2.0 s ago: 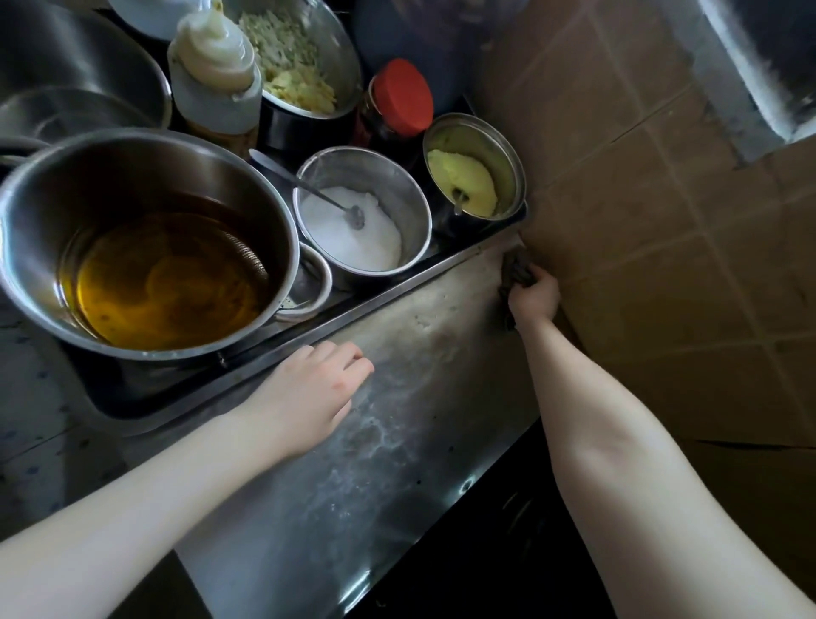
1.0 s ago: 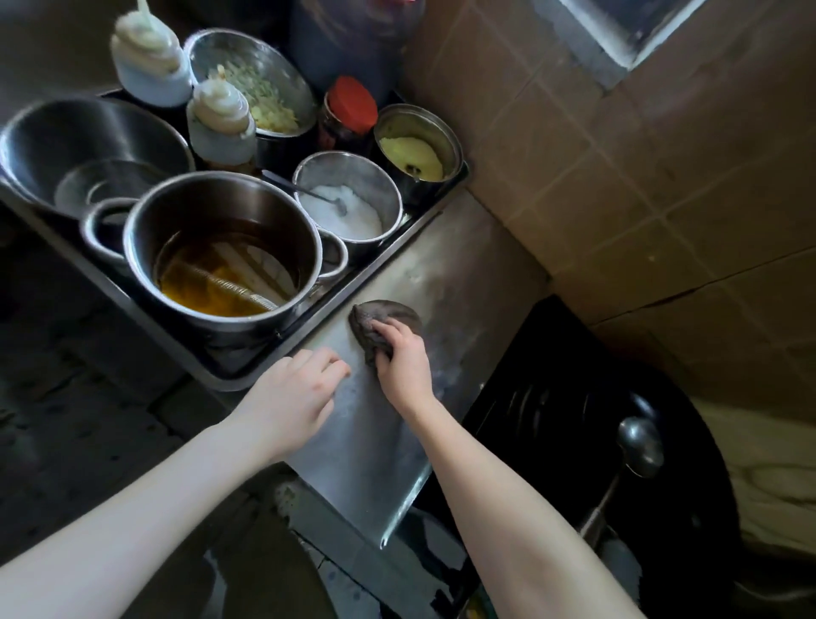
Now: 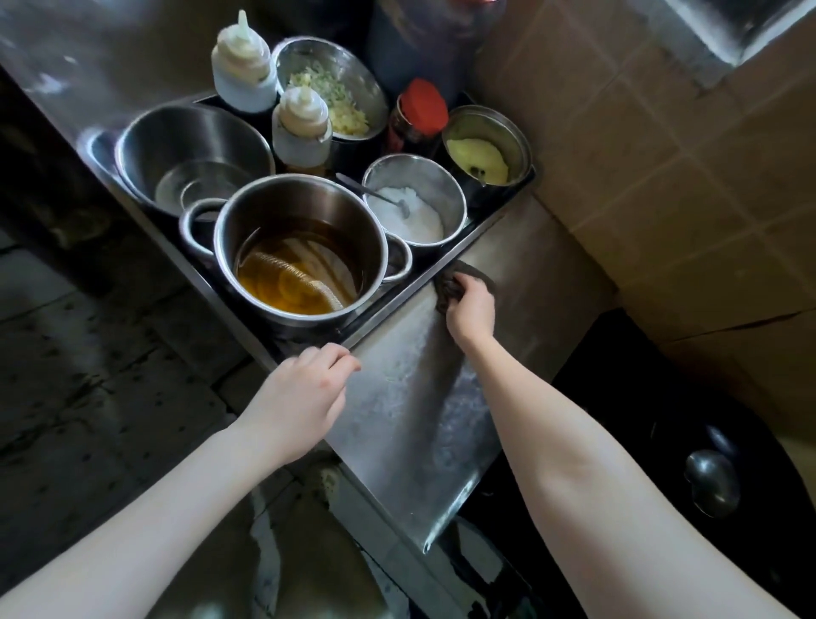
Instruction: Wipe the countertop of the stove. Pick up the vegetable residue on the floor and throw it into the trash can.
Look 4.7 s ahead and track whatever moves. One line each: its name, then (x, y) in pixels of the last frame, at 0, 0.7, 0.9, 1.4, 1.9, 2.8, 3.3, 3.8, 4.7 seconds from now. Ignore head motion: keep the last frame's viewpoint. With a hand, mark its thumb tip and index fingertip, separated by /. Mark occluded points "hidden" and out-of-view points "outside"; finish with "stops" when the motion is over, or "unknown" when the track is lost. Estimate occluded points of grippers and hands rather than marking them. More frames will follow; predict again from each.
gray-brown cleaning cloth: (459, 283) (388, 389) (408, 410) (417, 406) (379, 391) (409, 418) (409, 418) hidden hidden
left hand: (344, 386)/(360, 362) (329, 416)/(346, 393) (324, 430)/(340, 407) (296, 429)/(318, 405) (309, 423)/(333, 402) (452, 569)/(469, 550) outside outside outside
right hand: (460, 298)/(453, 274) (396, 433)/(382, 397) (421, 456)/(409, 420) (410, 436)/(416, 398) (382, 439)/(381, 396) outside/(542, 617) outside outside outside

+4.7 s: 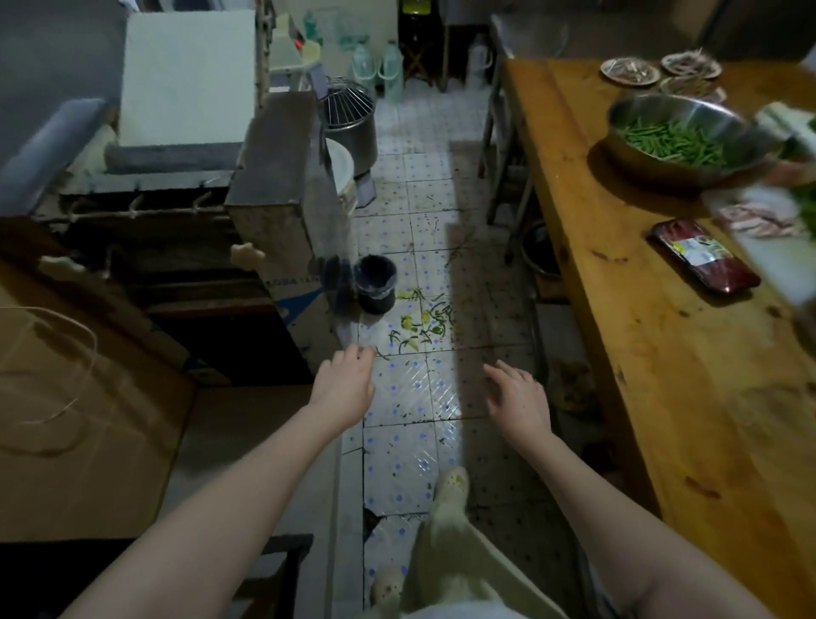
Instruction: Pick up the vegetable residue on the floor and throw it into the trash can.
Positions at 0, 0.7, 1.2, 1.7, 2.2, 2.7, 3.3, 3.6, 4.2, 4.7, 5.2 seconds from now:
left hand: (369, 377)/(372, 348) (403, 265)/(398, 254) (405, 235)/(404, 227) (393, 208)/(395, 201) (393, 233)/(396, 227) (395, 281)/(395, 276) (380, 338)/(380, 333) (377, 351)/(380, 347) (394, 334)/(391, 333) (397, 336)/(395, 330) (389, 339)/(392, 336)
right hand: (488, 397)/(484, 362) (499, 283)/(495, 262) (490, 244)/(490, 228) (462, 221)/(461, 209) (454, 242)/(454, 232) (447, 285)/(446, 276) (439, 330)/(435, 321) (438, 330)/(432, 318) (439, 332)/(435, 321) stops

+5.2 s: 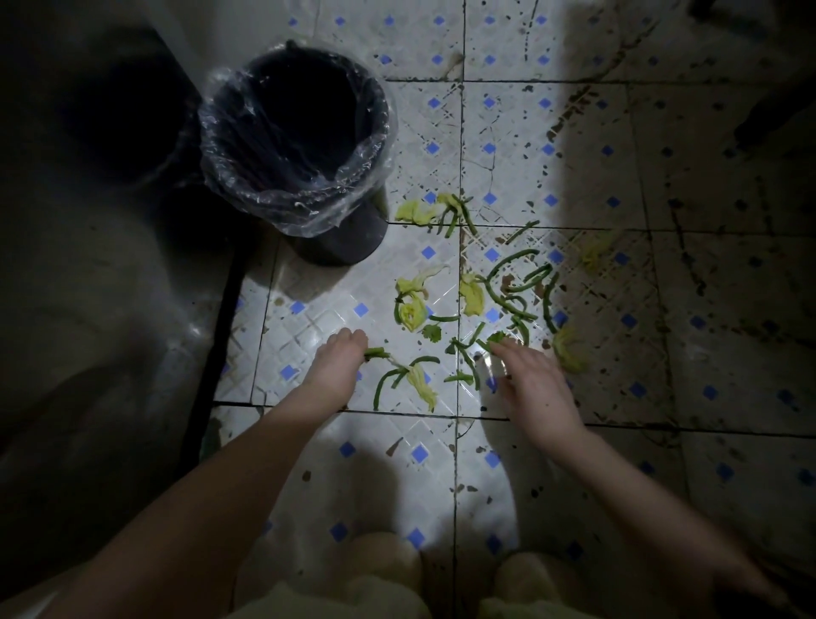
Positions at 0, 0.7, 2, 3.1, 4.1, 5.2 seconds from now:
small bunch of green bean pieces: (375, 354) (363, 358) (354, 377) (343, 327) hidden hidden
green beans with a narrow pale leaf: (411, 382) (410, 384) (418, 392) (412, 373) (365, 117) hidden
left hand: (348, 358)/(360, 347) (355, 358)/(352, 355) (323, 382)/(344, 358) (310, 341)/(334, 313) (235, 166)/(255, 103) (346, 183)/(369, 125)
right hand: (505, 377)/(492, 337) (432, 376)/(413, 348) (455, 387)/(425, 369) (435, 369)/(416, 359) (398, 103)/(371, 101) (469, 177)/(445, 151)

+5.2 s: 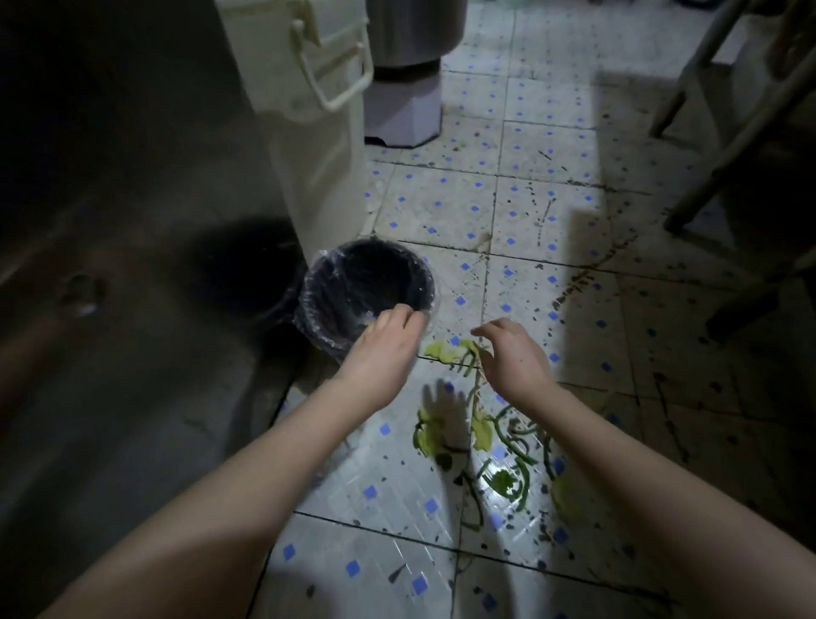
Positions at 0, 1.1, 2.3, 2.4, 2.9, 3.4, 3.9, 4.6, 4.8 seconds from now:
crumpled yellow-green cabbage scrap: (428, 437) (435, 426) (401, 439) (398, 440) (394, 444) (402, 447) (414, 453) stops
bunch of pale leaf and dark green scraps: (481, 430) (481, 430) (452, 442) (454, 442) (450, 434) (481, 448) (468, 482) (457, 498) (463, 483)
left hand: (401, 347)/(423, 312) (434, 445)/(445, 410) (386, 445)/(405, 423) (385, 444)/(402, 423) (383, 442)/(398, 426) (381, 455)/(403, 433) (400, 449)/(416, 442) (394, 457)/(410, 447) (390, 460)/(413, 441)
right hand: (488, 349)/(473, 327) (492, 467)/(479, 438) (432, 467)/(449, 418) (429, 458)/(461, 411) (453, 448)/(442, 438) (478, 443)/(470, 438) (465, 496)/(465, 457) (481, 508)/(456, 483) (488, 485)/(466, 462)

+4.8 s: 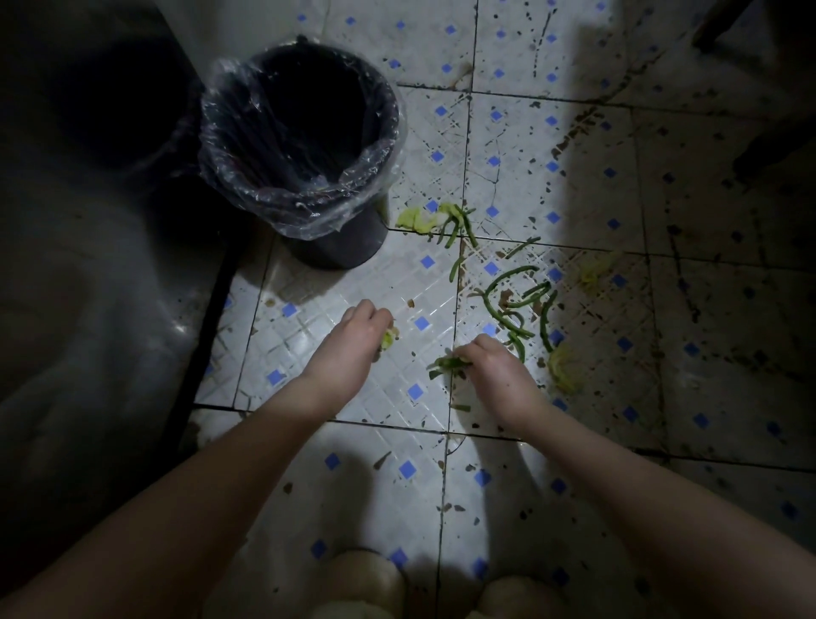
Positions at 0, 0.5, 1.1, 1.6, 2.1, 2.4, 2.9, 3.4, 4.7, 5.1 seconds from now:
crumpled yellow-green cabbage scrap: (388, 337) (399, 273) (344, 120) (310, 139) (321, 189) (321, 189) (321, 189) (321, 189) hidden hidden
bunch of pale leaf and dark green scraps: (450, 365) (468, 255) (440, 147) (347, 104) (307, 136) hidden hidden hidden hidden hidden
yellow-green leaves with bean strips: (430, 219) (430, 219) (430, 219) (430, 219) (430, 219) (430, 219) (430, 219) (430, 219) (467, 239) (471, 232)
left hand: (361, 346)/(388, 323) (356, 294)/(394, 260) (289, 100)/(310, 73) (243, 130)/(274, 87) (230, 146)/(245, 108) (224, 163)/(251, 114) (371, 174)/(410, 122) (425, 234)/(450, 198) (480, 243)/(478, 202) (464, 237)/(470, 228)
right hand: (479, 364)/(453, 343) (485, 256)/(470, 237) (460, 146)/(445, 123) (366, 90)/(346, 76) (315, 132)/(290, 91) (356, 144)/(334, 105) (506, 180)/(492, 144) (540, 229)/(531, 201) (548, 259)/(544, 239) (545, 264)/(538, 241)

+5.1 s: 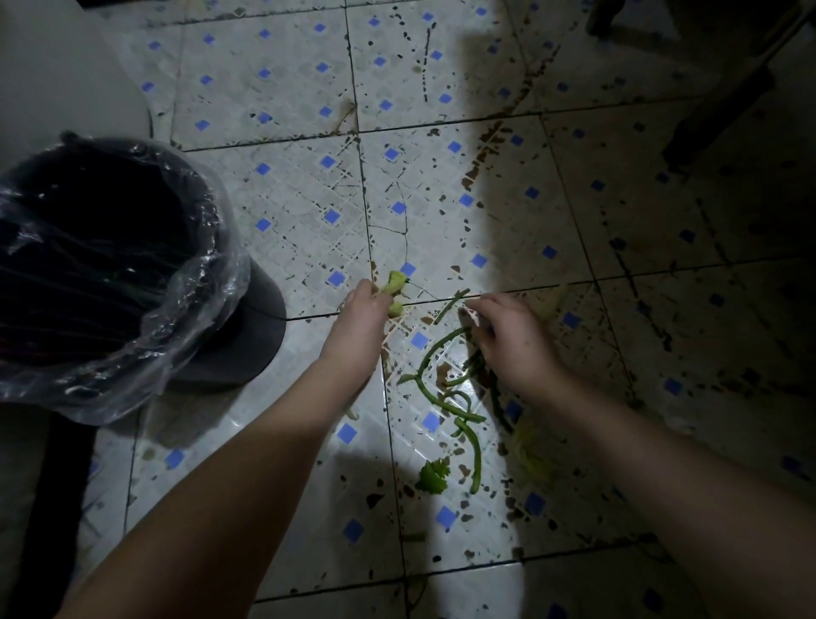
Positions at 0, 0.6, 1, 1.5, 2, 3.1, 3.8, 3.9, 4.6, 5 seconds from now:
yellow-green leaves with bean strips: (395, 290) (373, 315) (360, 318) (359, 285) (264, 222) (80, 352) hidden hidden hidden hidden
long curved green bean: (440, 343) (431, 357) (428, 346) (433, 304) (385, 290) hidden hidden hidden hidden hidden
left hand: (379, 312)/(385, 297) (349, 334)/(364, 320) (338, 340)/(350, 332) (330, 328)/(343, 308) (178, 306)/(216, 264) outside (205, 294)/(219, 239) (253, 297)/(273, 248) (340, 336)/(350, 317) (332, 335)/(346, 328)
right hand: (480, 324)/(466, 298) (462, 343)/(437, 326) (472, 332)/(450, 326) (462, 294)/(456, 289) (419, 268)/(419, 268) (115, 273)/(85, 255) (401, 288)/(376, 261) (433, 299)/(405, 272) (483, 329)/(464, 308) (481, 337)/(466, 327)

